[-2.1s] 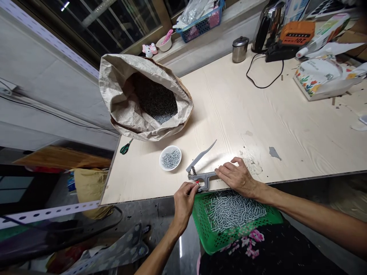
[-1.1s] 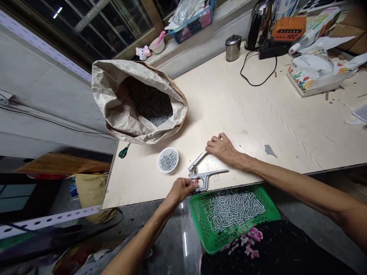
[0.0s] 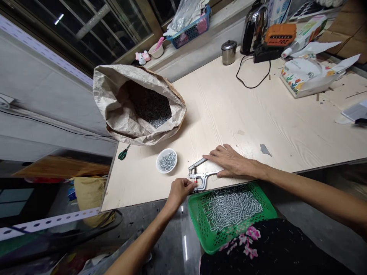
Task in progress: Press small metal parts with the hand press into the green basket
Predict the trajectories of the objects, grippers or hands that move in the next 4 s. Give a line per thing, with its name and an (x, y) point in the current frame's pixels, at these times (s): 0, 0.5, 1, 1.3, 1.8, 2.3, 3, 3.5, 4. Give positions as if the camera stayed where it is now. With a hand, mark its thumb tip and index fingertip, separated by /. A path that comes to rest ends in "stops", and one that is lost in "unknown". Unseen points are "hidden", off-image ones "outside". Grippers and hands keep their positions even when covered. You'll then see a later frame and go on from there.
silver metal hand press: (204, 175) (208, 168) (205, 165) (199, 172) (198, 170) stops
left hand: (198, 183)/(193, 191) (216, 171)/(214, 157) (210, 165)/(206, 154) (184, 176)/(184, 182) (187, 180)/(187, 184) (166, 161)/(169, 162) (166, 162)/(169, 161) (182, 179)/(185, 180) (177, 182)/(182, 182)
right hand: (217, 175)/(204, 158) (219, 170)/(214, 158) (214, 166)/(208, 152) (211, 169)/(208, 163) (206, 166)/(207, 168) stops

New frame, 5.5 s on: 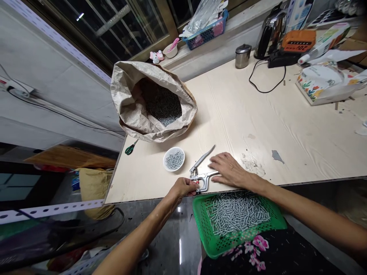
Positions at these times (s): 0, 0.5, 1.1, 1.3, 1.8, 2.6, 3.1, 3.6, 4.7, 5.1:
silver metal hand press: (205, 176) (205, 176) (211, 170) (212, 169) (204, 177) (203, 177) (204, 174) (209, 166) stops
left hand: (203, 186)/(195, 189) (202, 185)/(196, 191) (215, 174)/(212, 161) (214, 171)/(212, 170) (193, 174)/(194, 174) (195, 187)/(197, 182) (196, 183)/(194, 190) (199, 190)/(200, 191) (163, 164)/(161, 160) (165, 164)/(165, 162)
right hand: (212, 178)/(209, 167) (216, 177)/(209, 158) (221, 173)/(217, 163) (217, 167)/(219, 169) (218, 166)/(212, 160) (210, 167)/(209, 163) (215, 169)/(216, 169) (221, 160)/(220, 162) stops

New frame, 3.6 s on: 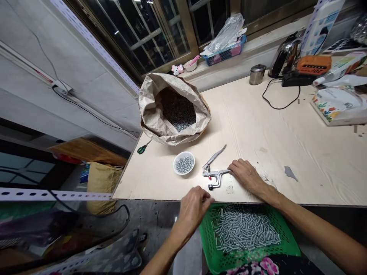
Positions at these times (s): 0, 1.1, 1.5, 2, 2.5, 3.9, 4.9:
silver metal hand press: (218, 173) (218, 174) (218, 175) (217, 174) (217, 174) (217, 184) (219, 183)
left hand: (208, 196)/(208, 197) (173, 166)/(171, 162) (175, 166)/(176, 164) (180, 162)/(181, 164) (186, 164)/(188, 163) (213, 193)/(204, 196) (215, 191)/(209, 195)
right hand: (231, 169)/(230, 171) (232, 169)/(231, 172) (232, 168)/(231, 172) (232, 169)/(231, 172) (230, 170)/(230, 173) (226, 177)/(229, 178) (232, 187)/(219, 157)

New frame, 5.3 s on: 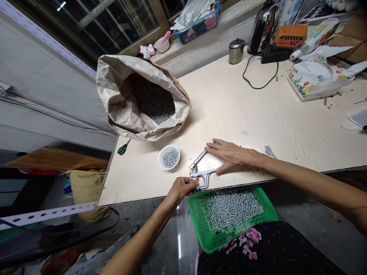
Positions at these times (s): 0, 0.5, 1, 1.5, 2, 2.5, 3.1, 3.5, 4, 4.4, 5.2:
silver metal hand press: (205, 173) (204, 172) (210, 165) (200, 177) (204, 166) (206, 164) (206, 164) (204, 167) (205, 166) (206, 171) (207, 172)
small metal pin: (198, 183) hidden hidden hidden (190, 182) hidden hidden hidden hidden hidden hidden
small metal pin: hidden hidden hidden hidden hidden hidden hidden (192, 172) (198, 174) (199, 182) (201, 183)
left hand: (202, 183)/(198, 187) (208, 177)/(205, 166) (215, 167)/(214, 163) (189, 170)/(187, 161) (188, 183)/(192, 183) (199, 194)/(200, 189) (167, 159)/(168, 162) (192, 173)/(192, 174) (198, 174)/(198, 176) (206, 181)/(199, 187) (206, 181)/(199, 185)
right hand: (217, 175)/(205, 150) (214, 173)/(208, 159) (215, 164)/(216, 164) (217, 164)/(213, 151) (215, 163)/(216, 165) (217, 160)/(217, 161) (216, 160)/(217, 161) (218, 162)/(215, 163) (218, 161)/(218, 164) (215, 165)/(218, 166) (213, 168)/(215, 169)

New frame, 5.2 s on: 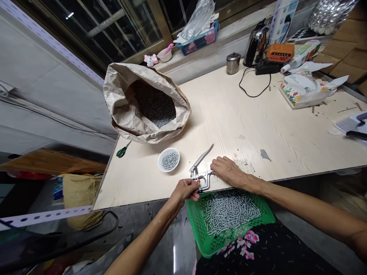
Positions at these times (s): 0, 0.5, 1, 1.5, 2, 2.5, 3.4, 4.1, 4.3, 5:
silver metal hand press: (206, 175) (206, 174) (206, 174) (210, 169) (212, 167) (206, 176) (209, 170) (210, 165) (210, 163) (212, 162)
small metal pin: (200, 185) (199, 184) (199, 184) hidden hidden hidden (202, 178) hidden hidden hidden
left hand: (205, 183)/(198, 188) (206, 182)/(198, 188) (202, 184)/(198, 190) (216, 173)/(214, 154) (218, 167)/(216, 170) (192, 175)/(193, 181) (201, 178)/(200, 179) (179, 171)/(182, 171) (170, 158)/(168, 160) (178, 161)/(180, 161)
right hand: (212, 171)/(213, 172) (217, 176)/(205, 153) (216, 173)/(207, 156) (222, 175)/(215, 158) (218, 165)/(222, 167) (223, 171)/(219, 164) (220, 165)/(222, 168) (223, 160)/(223, 163) stops

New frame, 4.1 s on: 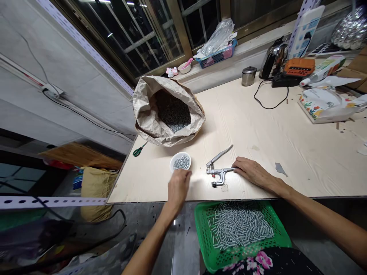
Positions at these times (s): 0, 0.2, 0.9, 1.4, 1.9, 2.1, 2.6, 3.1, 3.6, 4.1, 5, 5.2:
silver metal hand press: (221, 172) (221, 171) (223, 170) (222, 170) (220, 173) (220, 173) (220, 173) (222, 182) (224, 183) (227, 180) (219, 184) (217, 179)
small metal pin: hidden hidden hidden hidden (211, 178) (211, 179) (211, 180) (214, 189) (215, 190) (213, 190) stops
left hand: (191, 175)/(193, 175) (182, 162)/(180, 163) (189, 165)/(191, 165) (200, 182)/(203, 183) (213, 178)/(211, 180) (213, 177)/(210, 180) (215, 180)/(210, 184) (219, 189)/(210, 195) (219, 188)/(212, 197) (233, 185)/(234, 167) (208, 185)/(202, 192) (212, 186)/(207, 191)
right hand: (234, 168)/(234, 172) (235, 168)/(234, 171) (236, 167)/(236, 169) (235, 167)/(235, 170) (234, 170)/(236, 175) (233, 170)/(236, 175) (233, 171)/(236, 175) (234, 187)/(223, 158) (237, 185)/(228, 165) (238, 187)/(230, 165) (233, 184)/(232, 179) (229, 173)/(230, 176)

